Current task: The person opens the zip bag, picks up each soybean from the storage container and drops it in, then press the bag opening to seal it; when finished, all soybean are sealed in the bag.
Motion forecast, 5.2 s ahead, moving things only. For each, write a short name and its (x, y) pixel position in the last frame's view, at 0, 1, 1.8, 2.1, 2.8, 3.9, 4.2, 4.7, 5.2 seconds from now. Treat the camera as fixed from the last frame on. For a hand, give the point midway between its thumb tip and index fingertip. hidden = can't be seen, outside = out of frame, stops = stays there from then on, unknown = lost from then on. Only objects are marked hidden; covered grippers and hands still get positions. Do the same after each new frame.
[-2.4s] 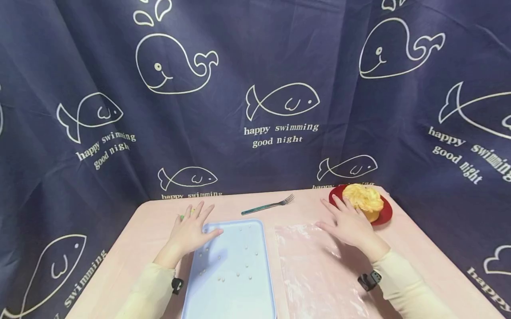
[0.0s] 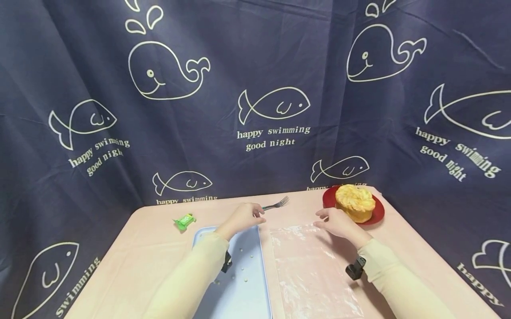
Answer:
left hand: (268, 219) (278, 234) (273, 229) (273, 231) (274, 232) (277, 233) (295, 232) (296, 233) (295, 237)
right hand: (320, 220) (323, 229) (316, 223) (308, 225) (307, 231) (308, 232) (304, 231) (303, 231) (304, 227)

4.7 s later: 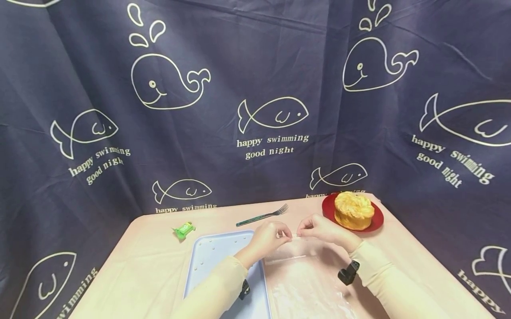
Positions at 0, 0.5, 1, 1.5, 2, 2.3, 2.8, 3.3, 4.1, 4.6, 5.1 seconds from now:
clear plastic zip bag: (305, 280) (304, 280) (303, 280) (303, 278) (302, 276) (302, 273) stops
soybean: hidden hidden hidden hidden hidden hidden (237, 242) (236, 242) (247, 225) (277, 223) (287, 230)
left hand: (296, 240) (295, 244) (295, 243) (295, 247) (295, 253) (291, 243) (244, 230) (242, 240) (252, 228) (281, 224) (293, 231)

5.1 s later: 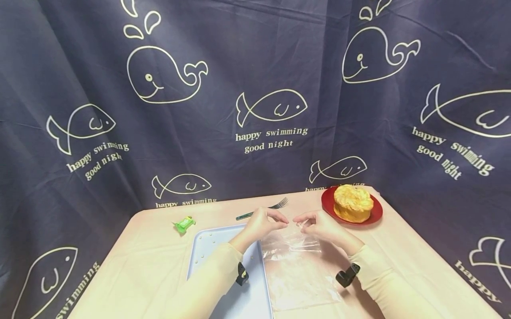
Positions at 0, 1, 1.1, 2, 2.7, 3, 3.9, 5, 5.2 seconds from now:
soybean: hidden hidden hidden (243, 234) (272, 217) (279, 221) hidden hidden hidden
left hand: (292, 225) (253, 217) (251, 221) (250, 232) (277, 218) (284, 221) (244, 217) (218, 239) (218, 240)

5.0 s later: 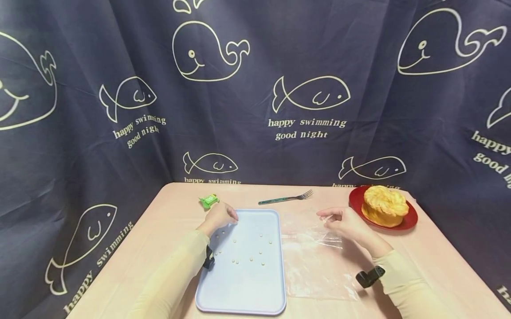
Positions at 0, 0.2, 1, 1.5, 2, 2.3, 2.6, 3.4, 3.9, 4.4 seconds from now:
soybean: (236, 222) (237, 222) (276, 207) (303, 214) hidden hidden hidden hidden hidden hidden
soybean: hidden hidden hidden hidden hidden hidden hidden (233, 217) (232, 215) (247, 209)
left hand: (241, 222) (241, 223) (281, 208) (309, 215) (308, 210) (274, 201) (250, 202) (237, 215) (238, 216) (253, 210)

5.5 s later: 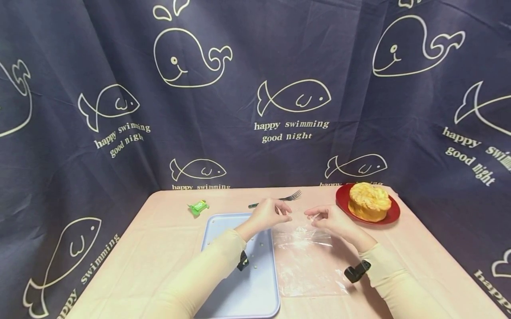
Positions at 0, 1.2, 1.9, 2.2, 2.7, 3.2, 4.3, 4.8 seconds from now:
soybean: hidden (253, 239) (257, 227) (268, 212) (290, 214) hidden hidden hidden
left hand: (295, 216) (258, 239) (262, 228) (273, 213) (295, 215) (296, 216) (225, 215) (219, 221)

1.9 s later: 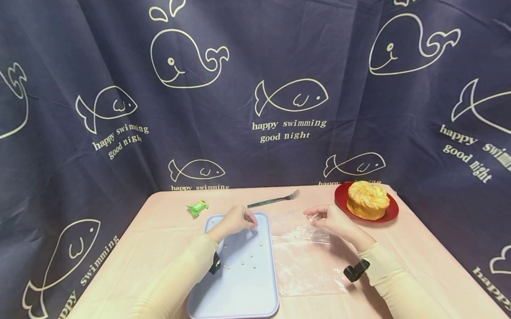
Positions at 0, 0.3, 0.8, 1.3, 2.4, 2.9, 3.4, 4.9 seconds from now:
soybean: (255, 227) (267, 211) (289, 214) hidden hidden hidden hidden hidden
soybean: hidden hidden hidden hidden hidden (214, 221) (214, 221) (291, 219)
left hand: (261, 227) (272, 212) (294, 215) (294, 215) (224, 215) (218, 221) (217, 222) (297, 219)

